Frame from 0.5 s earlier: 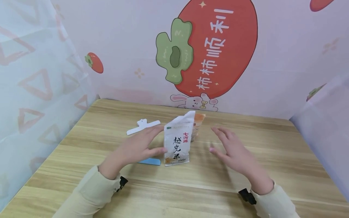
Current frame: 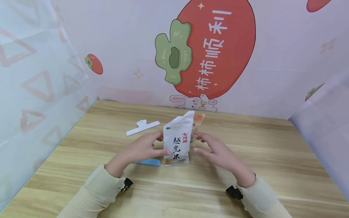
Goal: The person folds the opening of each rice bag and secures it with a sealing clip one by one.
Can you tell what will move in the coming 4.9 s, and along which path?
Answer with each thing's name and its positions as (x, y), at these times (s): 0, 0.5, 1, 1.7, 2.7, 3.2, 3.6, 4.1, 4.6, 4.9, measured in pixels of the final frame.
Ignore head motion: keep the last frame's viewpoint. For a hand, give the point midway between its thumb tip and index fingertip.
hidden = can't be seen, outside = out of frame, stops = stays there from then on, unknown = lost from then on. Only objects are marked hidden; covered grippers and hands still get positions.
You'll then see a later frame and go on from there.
white rice bag: (178, 140) (177, 141) (178, 141) (183, 145) (191, 159) (193, 165) stops
left hand: (171, 144) (172, 147) (171, 148) (176, 154) (182, 166) (184, 171) (182, 155) (182, 153) stops
right hand: (193, 141) (184, 146) (183, 147) (188, 154) (195, 169) (197, 174) (199, 157) (194, 143) (190, 148) (190, 147)

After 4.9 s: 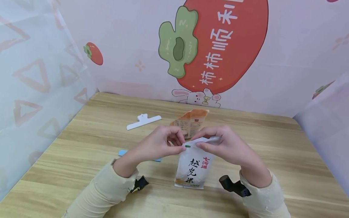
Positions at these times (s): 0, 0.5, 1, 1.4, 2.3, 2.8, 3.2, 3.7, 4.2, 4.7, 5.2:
left hand: (185, 148) (183, 148) (184, 149) (187, 146) (190, 152) (190, 152) (189, 152) (193, 149) (198, 147) (194, 151) (190, 152)
right hand: (194, 145) (194, 143) (196, 143) (196, 143) (196, 145) (199, 146) (198, 145) (200, 144) stops

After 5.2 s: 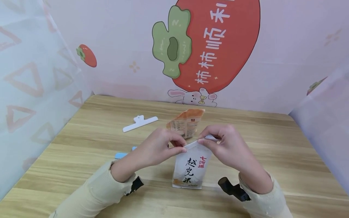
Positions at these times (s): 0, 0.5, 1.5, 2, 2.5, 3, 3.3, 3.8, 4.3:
blue sealing clip: (130, 154) (130, 154) (130, 154) (130, 154) (130, 154) (130, 154) (130, 154) (130, 154) (142, 157)
left hand: (186, 152) (186, 152) (186, 156) (190, 155) (186, 154) (179, 152) (153, 150) (142, 151) (140, 153)
right hand: (198, 145) (199, 145) (197, 150) (199, 152) (198, 149) (196, 146) stops

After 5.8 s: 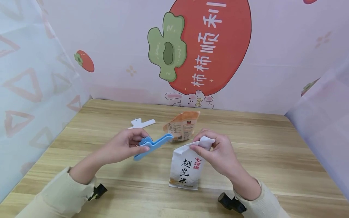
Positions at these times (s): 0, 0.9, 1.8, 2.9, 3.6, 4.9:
blue sealing clip: (152, 146) (159, 149) (163, 155) (167, 155) (169, 154) (180, 149)
left hand: (149, 147) (156, 149) (161, 153) (165, 156) (167, 154) (178, 148)

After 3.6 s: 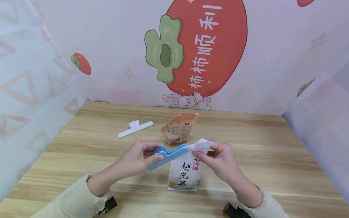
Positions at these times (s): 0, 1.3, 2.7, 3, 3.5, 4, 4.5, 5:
white rice bag: (185, 167) (186, 167) (186, 167) (186, 167) (186, 165) (186, 165) (187, 165) (191, 161)
blue sealing clip: (167, 156) (178, 151) (191, 147) (191, 146) (190, 144) (190, 144) (191, 144) (196, 141)
left hand: (165, 156) (176, 150) (188, 144) (188, 143) (176, 152) (174, 166) (176, 168) (180, 166)
right hand: (194, 152) (194, 151) (193, 152) (194, 152) (196, 158) (197, 166) (194, 170) (198, 166)

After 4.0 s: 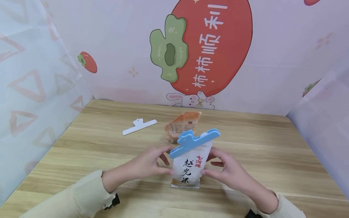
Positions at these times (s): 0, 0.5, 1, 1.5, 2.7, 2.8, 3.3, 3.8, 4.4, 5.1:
white rice bag: (189, 163) (189, 163) (193, 160) (202, 155) (221, 142) (223, 141) (228, 134) (231, 131) (232, 130) (232, 128)
blue sealing clip: (194, 142) (194, 142) (199, 139) (208, 136) (229, 123) (232, 121) (237, 116) (241, 114) (241, 112) (239, 109)
left hand: (178, 164) (179, 166) (183, 164) (190, 159) (211, 143) (213, 142) (219, 136) (222, 132) (222, 131) (216, 139)
right hand: (200, 164) (197, 168) (201, 164) (209, 160) (229, 146) (230, 144) (235, 138) (239, 134) (240, 133) (247, 135)

